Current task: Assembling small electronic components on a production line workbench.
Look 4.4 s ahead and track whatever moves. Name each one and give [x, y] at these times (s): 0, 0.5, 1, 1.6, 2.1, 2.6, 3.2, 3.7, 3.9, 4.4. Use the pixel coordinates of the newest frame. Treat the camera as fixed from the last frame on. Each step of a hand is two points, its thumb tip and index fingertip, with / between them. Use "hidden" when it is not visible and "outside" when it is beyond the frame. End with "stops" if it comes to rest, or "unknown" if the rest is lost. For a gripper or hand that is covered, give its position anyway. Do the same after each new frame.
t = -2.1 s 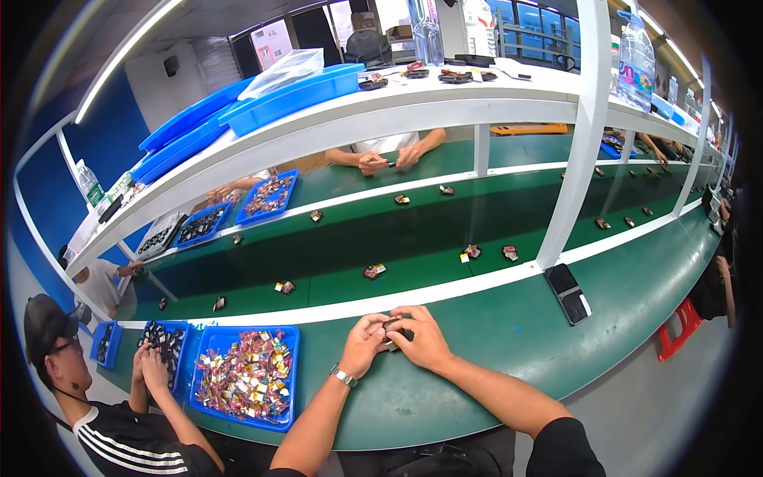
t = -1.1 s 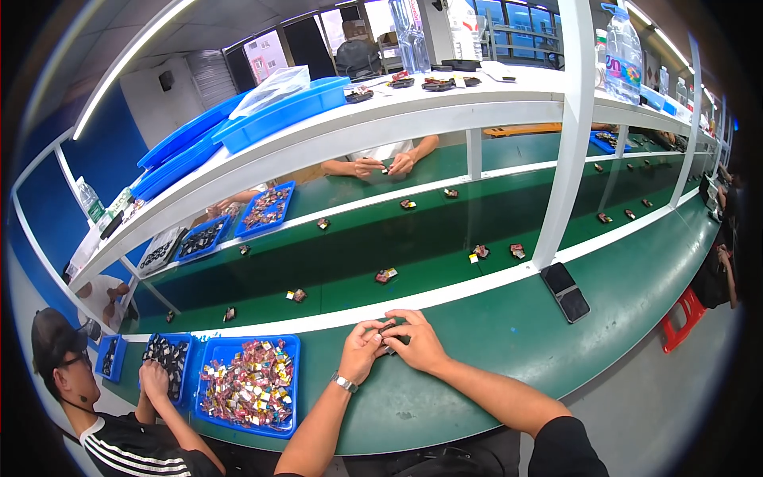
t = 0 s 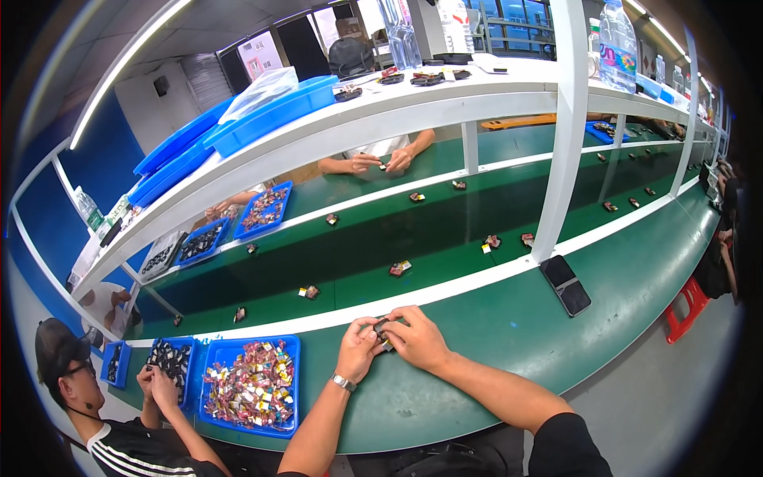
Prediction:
small black wired electronic module: [383, 332] [375, 337] [373, 339] [448, 268] stops
small black wired electronic module: [491, 243] [491, 243] [491, 243] [454, 289] [415, 333] [377, 340] stops
left hand: [375, 331]/[375, 321] [376, 332]/[376, 321] [374, 329]/[374, 314] [382, 328]/[383, 312] [384, 331]/[391, 319] [381, 330]/[387, 315] [384, 337]/[386, 321] stops
right hand: [392, 336]/[390, 329] [389, 338]/[384, 330] [386, 328]/[385, 315] [514, 233]/[520, 227] [428, 322]/[419, 303] [400, 337]/[395, 328] [395, 335]/[392, 332] [394, 338]/[390, 333] stops

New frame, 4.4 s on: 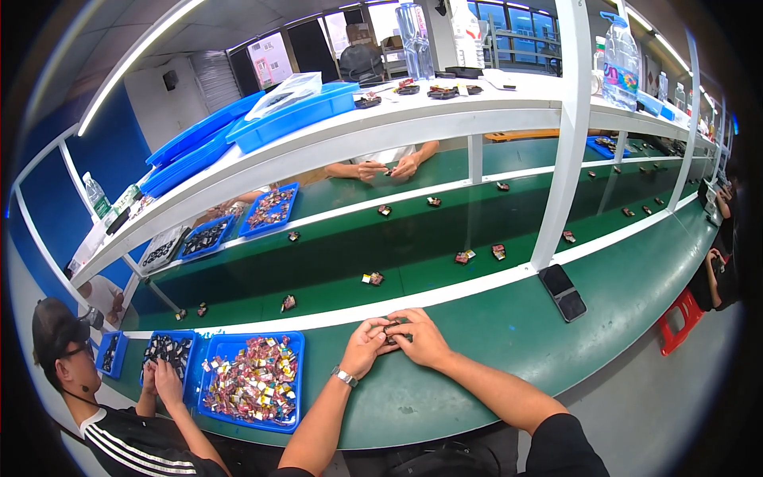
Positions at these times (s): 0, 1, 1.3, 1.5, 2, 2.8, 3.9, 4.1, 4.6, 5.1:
small black wired electronic module: [390, 333] [388, 328] [383, 333] [383, 333] [384, 333] [449, 273] stops
small black wired electronic module: [464, 256] [464, 256] [464, 256] [464, 256] [464, 256] [493, 247] [374, 332] [378, 330] [383, 332] [389, 333]
right hand: [394, 337]/[389, 331] [391, 334]/[386, 326] [392, 333]/[390, 328] [396, 337]/[391, 329] [396, 337]/[391, 328] [486, 253]/[491, 231] [393, 322]/[399, 315] [389, 329]/[388, 319] [395, 335]/[389, 328] [395, 334]/[392, 331]

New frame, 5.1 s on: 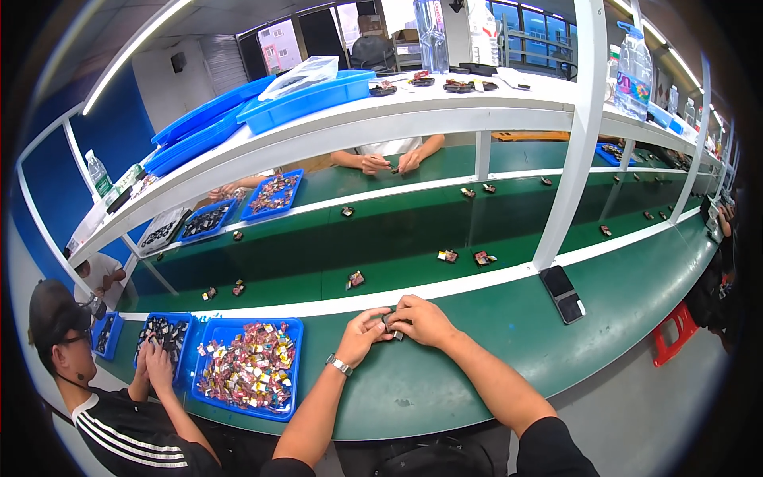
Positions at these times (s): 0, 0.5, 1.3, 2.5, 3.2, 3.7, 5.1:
small black wired electronic module: [391, 324] [394, 324] [397, 322] [396, 326] [428, 291] [507, 259] [507, 259]
small black wired electronic module: [448, 256] [448, 256] [448, 256] [448, 256] [448, 256] [494, 248] [390, 325]
right hand: [395, 326]/[393, 323] [395, 329]/[394, 324] [390, 329]/[385, 321] [392, 330]/[391, 323] [407, 291]/[406, 281] [493, 256]/[501, 240] [395, 329]/[395, 325]

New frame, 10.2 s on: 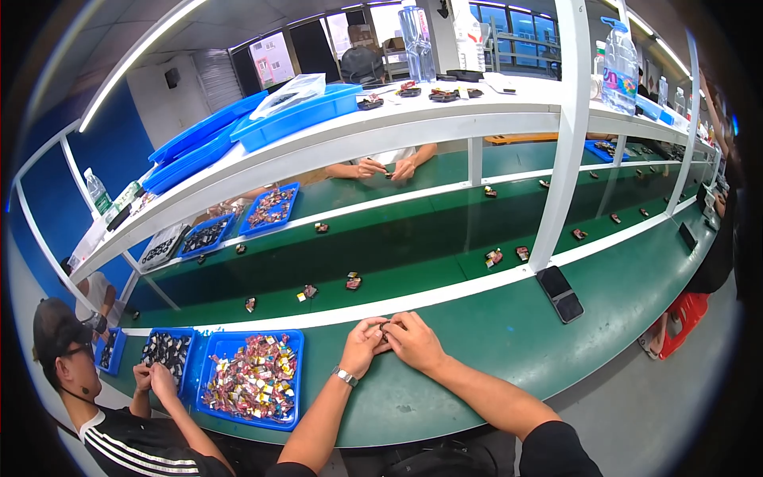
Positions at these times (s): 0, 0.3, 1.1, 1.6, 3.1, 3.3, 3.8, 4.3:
small black wired electronic module: [384, 333] [383, 333] [419, 284] [479, 259] stops
small black wired electronic module: [494, 256] [494, 256] [494, 256] [518, 246] [503, 336] [531, 338] [464, 334] [380, 344]
left hand: [381, 331]/[385, 321] [380, 330]/[384, 321] [379, 325]/[379, 312] [380, 328]/[383, 316] [395, 323]/[394, 322] [396, 328]/[399, 325] [397, 336]/[401, 328] [399, 338]/[400, 328]
right hand: [391, 336]/[390, 330] [390, 335]/[389, 330] [412, 290]/[413, 278] [503, 257]/[517, 240] [408, 328]/[401, 320] [405, 330]/[399, 322] [411, 336]/[406, 328] [415, 344]/[406, 336]

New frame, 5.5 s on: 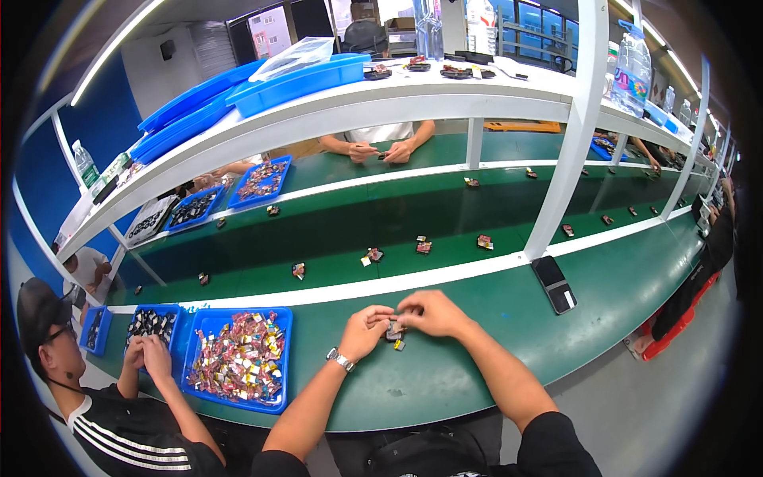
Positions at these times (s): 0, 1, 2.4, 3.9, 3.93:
small silver and yellow component: [396, 339] [410, 374] stops
left hand: [388, 322]/[393, 311] [380, 308]/[388, 301] [384, 321]/[386, 307] [379, 312]/[384, 301] [379, 311]/[384, 301]
right hand: [406, 314]/[406, 302] [402, 322]/[384, 296] [393, 324]/[392, 321] [387, 318]/[382, 312] [386, 318]/[381, 312]

